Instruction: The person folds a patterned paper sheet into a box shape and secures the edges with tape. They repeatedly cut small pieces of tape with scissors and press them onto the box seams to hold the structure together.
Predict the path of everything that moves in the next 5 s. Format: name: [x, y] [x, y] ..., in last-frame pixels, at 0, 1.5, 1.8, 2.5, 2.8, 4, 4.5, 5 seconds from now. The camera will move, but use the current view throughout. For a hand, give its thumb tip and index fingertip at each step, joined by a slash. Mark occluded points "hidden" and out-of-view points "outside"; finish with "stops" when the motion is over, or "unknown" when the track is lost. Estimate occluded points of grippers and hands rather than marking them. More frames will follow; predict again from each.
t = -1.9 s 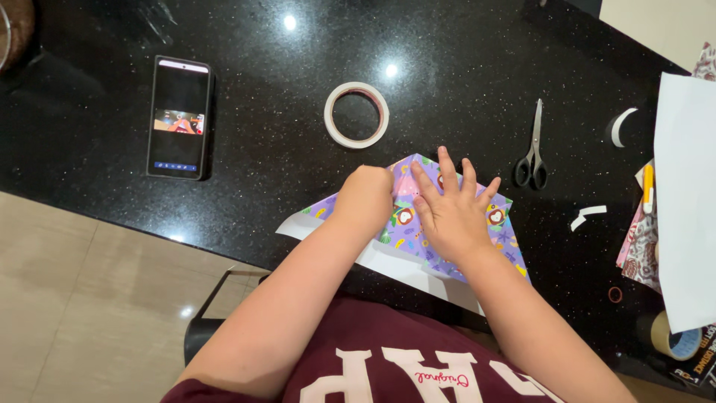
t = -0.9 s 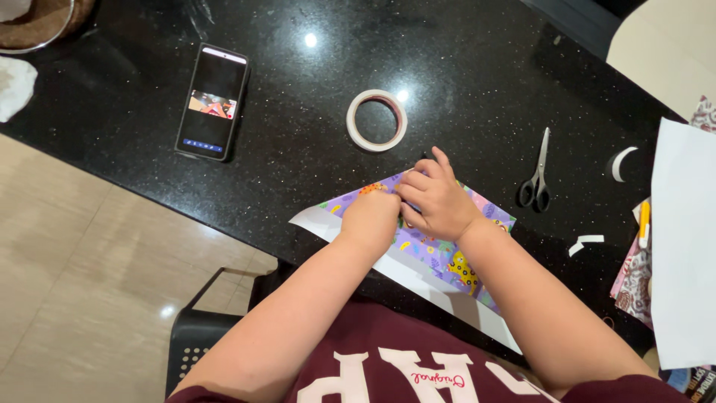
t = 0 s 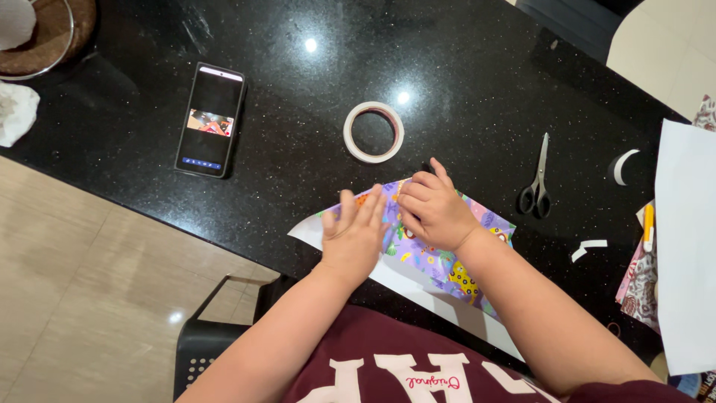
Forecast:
purple animal-patterned wrapping paper: [416, 250] [420, 215] [421, 212] [412, 208] [410, 205] [425, 244] [429, 254] [432, 252]
left hand: [383, 224]/[379, 195] [474, 258]/[505, 236] [467, 247]/[493, 241] [464, 227]/[501, 191] [465, 225]/[497, 186] [448, 244]/[477, 202] [448, 244]/[465, 247] [449, 245]/[464, 246]
right hand: [401, 212]/[399, 203] [474, 256]/[485, 240] [486, 263]/[520, 257] [453, 253]/[450, 256] [447, 256]/[436, 263] [462, 236]/[524, 235] [478, 238]/[475, 241] [479, 250]/[492, 238]

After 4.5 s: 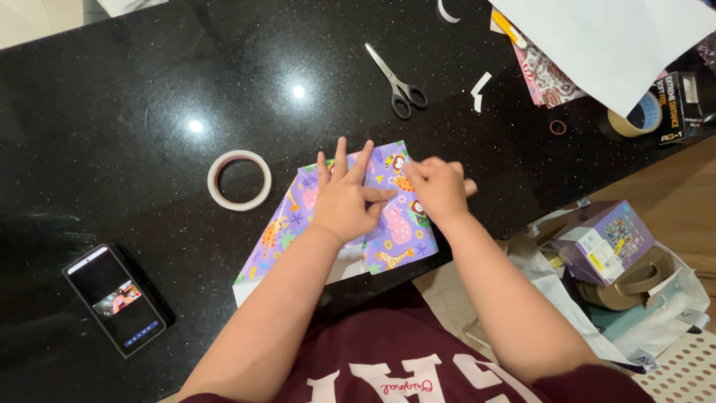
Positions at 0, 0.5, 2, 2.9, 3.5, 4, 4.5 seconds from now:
purple animal-patterned wrapping paper: [378, 224] [376, 224] [328, 248] [357, 253] [346, 240] stops
left hand: [381, 206]/[396, 196] [382, 207]/[394, 196] [301, 248]/[250, 213] [309, 237]/[301, 228] [305, 239]/[310, 240] [287, 228]/[289, 222] [308, 232]/[286, 203]
right hand: [405, 171]/[408, 172] [409, 187]/[413, 164] [331, 240]/[298, 217] [330, 245]/[300, 211] [331, 206]/[311, 156] [333, 229]/[298, 214] [335, 229]/[296, 206]

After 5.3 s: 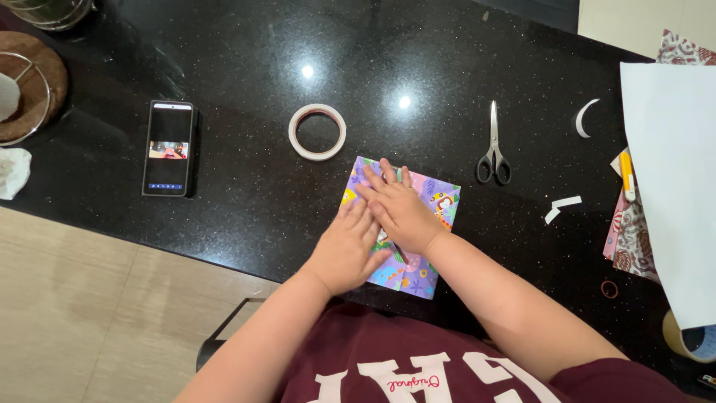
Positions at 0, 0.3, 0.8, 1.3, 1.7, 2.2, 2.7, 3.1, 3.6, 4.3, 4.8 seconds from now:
purple animal-patterned wrapping paper: [387, 240] [370, 223] [377, 236] [367, 233] [371, 231] [395, 213] [410, 214] [410, 213] [423, 212] [432, 215] [439, 216]
left hand: [391, 254]/[378, 212] [393, 280]/[396, 256] [344, 213]/[338, 220] [343, 196]/[339, 195] [334, 230]/[326, 229] [372, 212]/[356, 175] [396, 223]/[370, 179] [403, 228]/[367, 180] [402, 221]/[365, 176] [401, 221]/[363, 175] [406, 216]/[366, 172]
right hand: [373, 203]/[358, 183] [372, 203]/[356, 187] [366, 209]/[356, 189] [365, 210]/[354, 189] [366, 210]/[355, 189] [394, 190]/[408, 147] [395, 187]/[409, 141] [434, 191]/[444, 156] [409, 246]/[416, 215] [448, 216]/[451, 192] [424, 221]/[449, 188]

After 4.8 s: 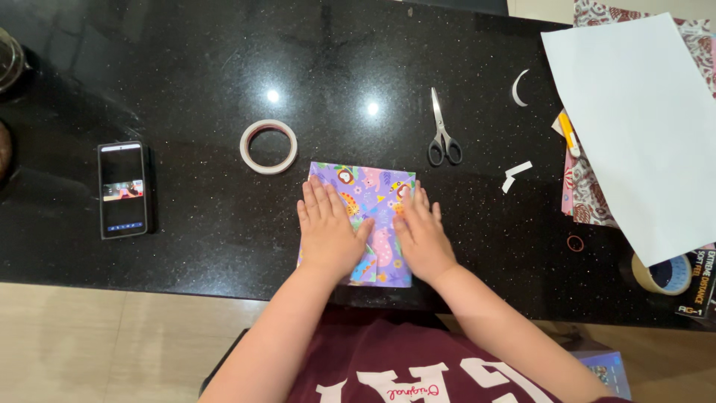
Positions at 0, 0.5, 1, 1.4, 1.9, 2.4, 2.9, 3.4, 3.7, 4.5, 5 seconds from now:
white double-sided tape roll: [268, 147] [272, 141] [300, 147] [336, 186] [358, 222] [384, 246] [384, 230] [361, 223] [352, 221] [350, 223] [347, 218]
black-handled scissors: [442, 132] [442, 132] [442, 132] [442, 132] [442, 132] [442, 132] [455, 141] [456, 159] [452, 199] [429, 194] [442, 190]
left hand: [375, 218]/[328, 180] [273, 166]/[278, 153] [315, 169]/[304, 109] [338, 219]/[354, 160] [355, 247]/[370, 196] [378, 297]/[416, 188] [382, 280]/[403, 169] [361, 261]/[385, 151] [345, 257]/[383, 149] [345, 258]/[388, 156] [341, 249]/[384, 148]
right hand: [394, 219]/[413, 182] [423, 202]/[452, 150] [372, 185]/[380, 157] [355, 196]/[357, 173] [389, 187]/[386, 189] [418, 177]/[414, 185] [454, 159]/[469, 152] [463, 182]/[468, 181] [464, 229]/[471, 214] [444, 226]/[462, 215] [455, 225]/[480, 212]

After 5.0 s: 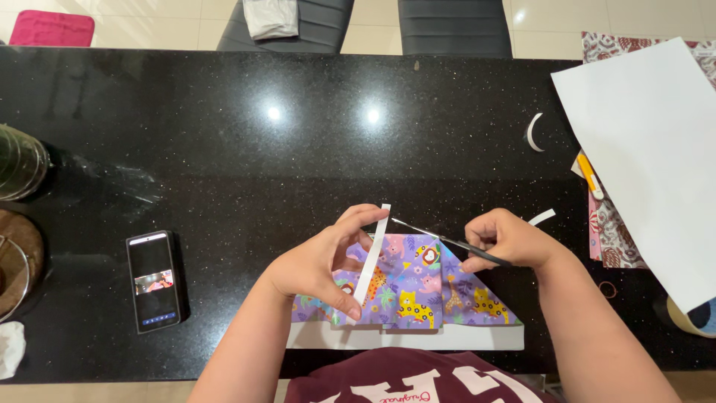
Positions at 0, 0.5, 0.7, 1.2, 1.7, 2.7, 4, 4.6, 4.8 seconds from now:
purple animal-patterned wrapping paper: [392, 289] [392, 289] [392, 289] [392, 289] [392, 289] [392, 289] [381, 270] stops
white double-sided tape roll: [361, 285] [363, 286] [364, 286] [320, 214] [316, 192] stops
black-handled scissors: [450, 241] [439, 240] [434, 239] [466, 194] [461, 179] stops
small cut piece of white tape: hidden hidden [386, 215] hidden hidden [466, 270] [464, 267] [480, 266] [467, 264]
left hand: [358, 320]/[389, 213] [360, 319]/[392, 215] [362, 319]/[394, 214] [331, 241]/[324, 154] [336, 219]/[404, 255] [409, 256]/[424, 277] [451, 317]/[460, 282] [456, 322]/[469, 283] [455, 321]/[470, 282]
right hand: [467, 271]/[490, 256] [454, 271]/[473, 257] [452, 269]/[473, 256] [464, 212]/[485, 206] [459, 220]/[450, 214] [484, 273]/[479, 280] [473, 272]/[468, 274] [491, 274]/[486, 275] [474, 269]/[470, 271]

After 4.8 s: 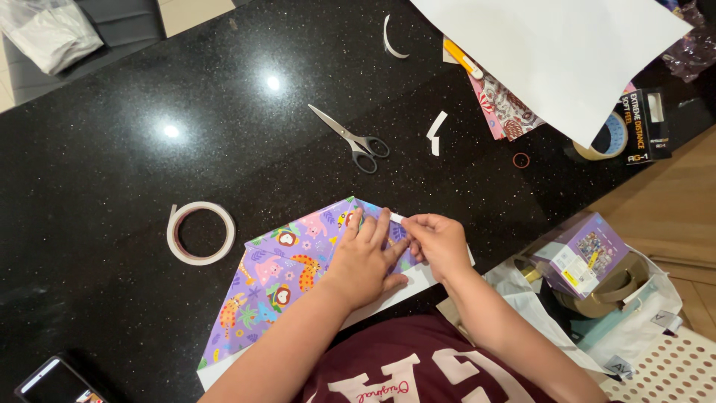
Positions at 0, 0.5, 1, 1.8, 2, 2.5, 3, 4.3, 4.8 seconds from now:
left hand: [406, 283]/[406, 237] [403, 283]/[406, 236] [401, 282]/[404, 236] [397, 283]/[402, 239] [398, 283]/[403, 237] [391, 262]/[401, 230] [387, 260]/[400, 238] stops
right hand: [405, 221]/[403, 223] [403, 220]/[403, 222] [403, 218]/[404, 223] [411, 223]/[428, 231] [419, 218]/[421, 220] [407, 219]/[411, 217] stops

